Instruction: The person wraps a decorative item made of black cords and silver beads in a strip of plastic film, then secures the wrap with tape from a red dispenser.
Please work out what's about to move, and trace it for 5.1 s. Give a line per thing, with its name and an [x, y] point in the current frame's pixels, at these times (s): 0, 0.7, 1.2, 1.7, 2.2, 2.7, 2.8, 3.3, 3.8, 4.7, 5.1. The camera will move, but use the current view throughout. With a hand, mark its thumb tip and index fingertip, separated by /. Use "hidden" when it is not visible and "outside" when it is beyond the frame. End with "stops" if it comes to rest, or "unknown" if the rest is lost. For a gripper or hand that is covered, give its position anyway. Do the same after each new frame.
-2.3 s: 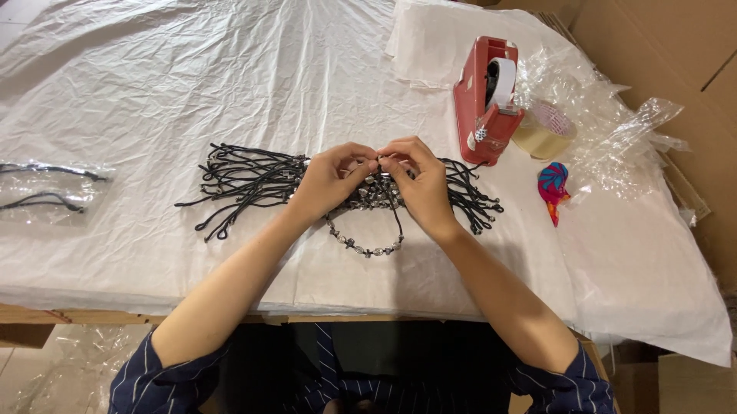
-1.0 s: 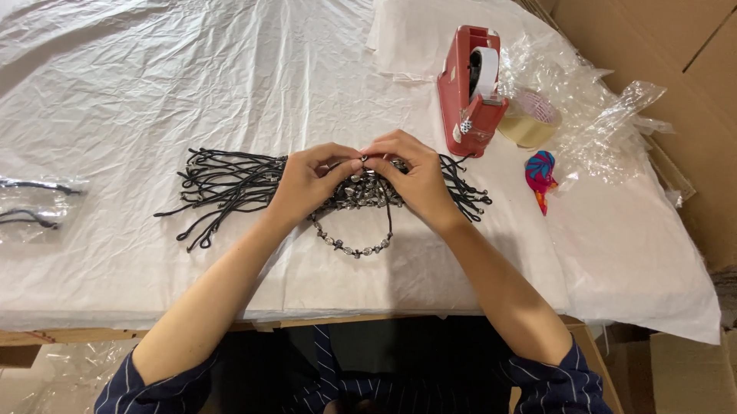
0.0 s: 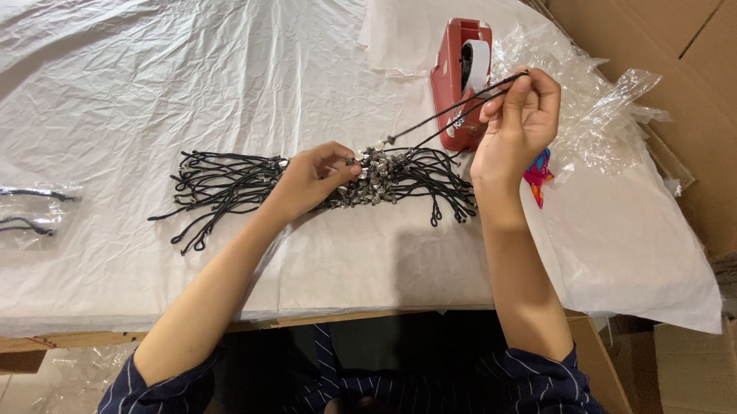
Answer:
black cord necklace with silver beads: [397, 144] [391, 130] [285, 141] [347, 157] [334, 162] [283, 168] [285, 169] [289, 169] [306, 188] [345, 193] [394, 177]
clear plastic sleeve: [610, 103] [610, 103] [610, 103] [610, 103] [610, 103] [610, 103] [610, 103] [610, 108] [418, 80] [311, 147] [273, 130]
left hand: [358, 172]/[356, 164] [340, 151]/[334, 127] [252, 99]/[238, 80] [345, 153]/[340, 126] [309, 123]/[339, 135] [264, 110]/[285, 118] [267, 110]/[288, 119] [276, 113]/[296, 124] [300, 119]/[327, 131] [331, 131]/[348, 114] [295, 123]/[298, 100]
right hand: [521, 80]/[525, 74] [508, 91]/[505, 94] [386, 149]/[380, 147] [345, 169]/[342, 163] [342, 178]/[329, 156] [550, 113]/[567, 114] [549, 122]/[562, 124] [567, 135]/[567, 135] [437, 101]/[450, 76] [345, 154]/[340, 147] [359, 149]/[362, 137]

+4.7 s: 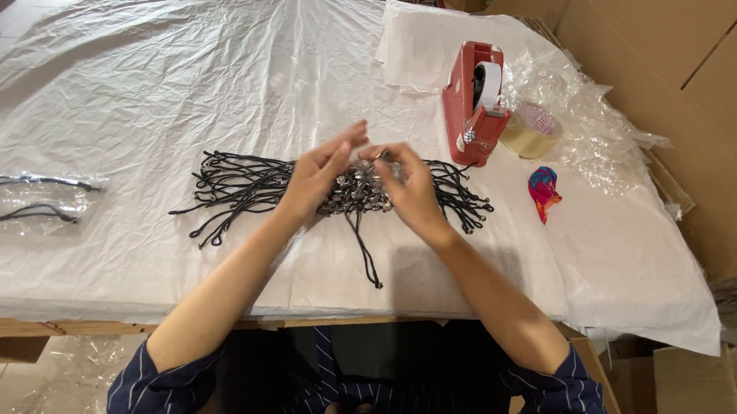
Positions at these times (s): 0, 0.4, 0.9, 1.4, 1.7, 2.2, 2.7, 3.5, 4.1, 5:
black cord necklace with silver beads: [364, 201] [410, 189] [395, 203] [411, 195] [420, 186] [414, 190] [416, 188] [404, 186] [402, 184] [397, 185]
clear plastic sleeve: [351, 155] [311, 138] [312, 136] [336, 147] [332, 140] [317, 139] [319, 149] [298, 144] [272, 166] [267, 166]
left hand: [356, 142]/[371, 128] [321, 133]/[326, 113] [324, 134]/[326, 115] [365, 166]/[355, 127] [371, 177]/[370, 166] [361, 162]/[365, 156] [359, 165]/[351, 164] [357, 163]/[348, 159] [362, 175]/[363, 167] [357, 162]/[355, 162]
right hand: [367, 165]/[362, 158] [379, 161]/[382, 150] [354, 196]/[354, 185] [375, 171]/[379, 166] [388, 158]/[392, 155] [374, 169]/[378, 165] [377, 174]/[387, 153] [384, 166]/[377, 159] [378, 176]/[382, 166] [376, 188]/[381, 153]

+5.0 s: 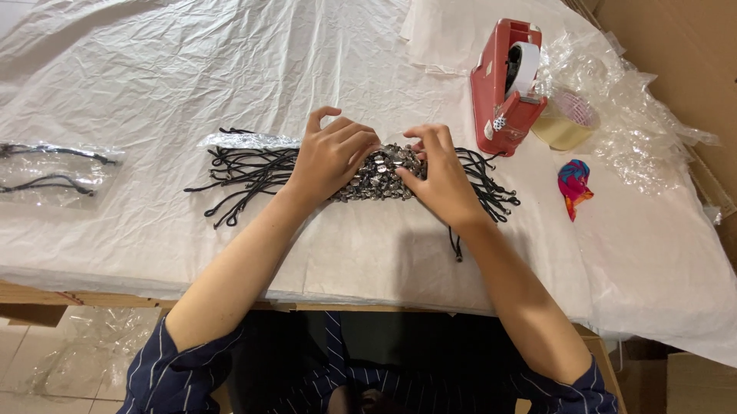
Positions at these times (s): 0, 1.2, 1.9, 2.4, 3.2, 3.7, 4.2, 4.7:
black cord necklace with silver beads: [420, 170] [433, 168] [427, 170] [417, 177] [397, 175] [397, 182] [400, 209] [400, 209]
clear plastic sleeve: [288, 144] [306, 138] [302, 134] [311, 136] [310, 138] [313, 136] [309, 55] [519, 106]
left hand: [379, 144]/[378, 143] [388, 166]/[391, 147] [390, 170]/[394, 143] [393, 176]/[397, 137] [386, 189]/[391, 128] [332, 141]/[337, 137] [287, 71]/[282, 57] [364, 116]/[353, 81]
right hand: [398, 172]/[405, 135] [407, 153]/[412, 146] [402, 165]/[399, 154] [399, 164]/[394, 159] [376, 169]/[375, 163] [381, 173]/[385, 153] [384, 168]/[378, 150] [441, 121]/[443, 117]

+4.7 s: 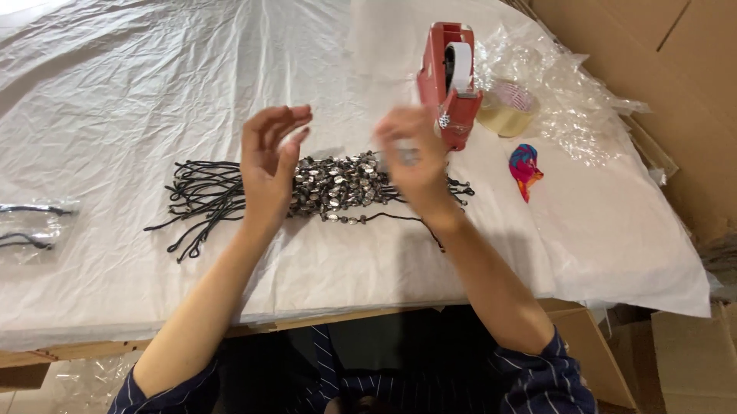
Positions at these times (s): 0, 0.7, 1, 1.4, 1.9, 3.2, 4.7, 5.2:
clear plastic sleeve: [401, 121] [482, 80] [484, 111] [464, 138] stops
clear plastic sleeve: hidden hidden hidden hidden hidden [333, 127] [297, 136] [289, 136]
left hand: [299, 139]/[285, 107] [313, 142]/[315, 135] [316, 144]/[318, 135] [319, 150]/[325, 143] [327, 157]/[336, 156] [238, 112]/[233, 105] [337, 176]/[334, 146] [335, 166]/[341, 165]
right hand: [378, 132]/[378, 128] [482, 132]/[480, 102] [478, 170]/[493, 131] [502, 112]/[498, 112] [501, 111]/[490, 89] [376, 138]/[375, 151] [360, 151]/[359, 139] [350, 162]/[349, 148]

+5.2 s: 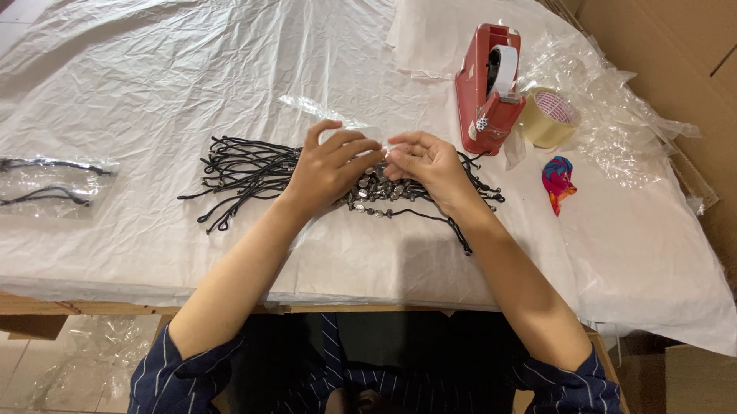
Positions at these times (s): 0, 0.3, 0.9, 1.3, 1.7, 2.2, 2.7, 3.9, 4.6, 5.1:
black cord necklace with silver beads: [390, 213] [390, 213] [386, 199] [393, 193] [436, 153] [415, 159] [416, 166] [410, 170] [408, 168] [395, 172]
clear plastic sleeve: [334, 122] [308, 105] [288, 104] [289, 105] [292, 107] [312, 111] [312, 113] [305, 127] [305, 131] [301, 119]
left hand: [376, 156]/[382, 157] [337, 122]/[334, 128] [332, 117]/[328, 118] [335, 118]/[330, 118] [337, 120]/[334, 120] [351, 136]/[349, 133] [351, 136]/[351, 134] [367, 152]/[359, 151] [373, 160]/[369, 154] [358, 151]/[359, 145]
right hand: [390, 155]/[390, 141] [382, 196]/[386, 174] [376, 210]/[374, 190] [386, 166]/[382, 160] [455, 117]/[444, 119] [428, 131]/[423, 132] [415, 145]/[412, 118] [383, 157]/[383, 147] [382, 162]/[394, 158] [371, 170]/[371, 147]

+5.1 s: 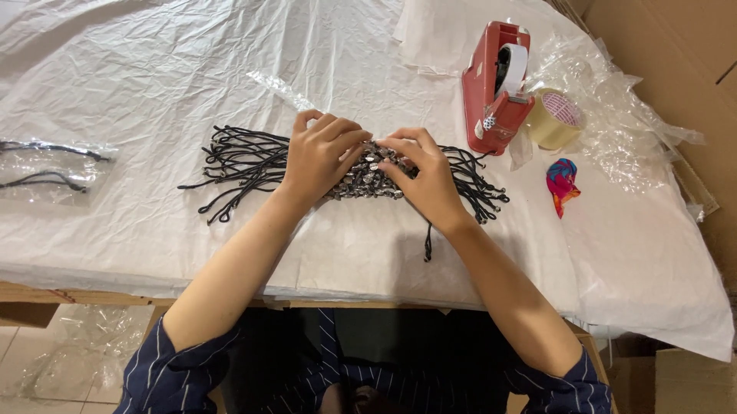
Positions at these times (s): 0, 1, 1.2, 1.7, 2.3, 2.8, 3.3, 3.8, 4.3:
black cord necklace with silver beads: [401, 167] [392, 164] [388, 154] [399, 168] stops
clear plastic sleeve: [309, 109] [324, 109] [314, 105] [330, 112] [334, 112] [334, 114] [330, 114] stops
left hand: [365, 144]/[366, 138] [369, 147]/[369, 139] [357, 138]/[357, 130] [375, 160]/[374, 146] [379, 165]/[379, 152] [371, 161]/[373, 154] [369, 162]/[376, 145] [377, 163]/[378, 149] [381, 166]/[382, 152]
right hand: [378, 165]/[378, 141] [374, 173]/[392, 145] [385, 162]/[393, 143] [385, 155]/[383, 150] [385, 165]/[385, 160] [387, 160]/[386, 156] [385, 161]/[382, 156] [386, 160]/[387, 157] [392, 160]/[391, 159]

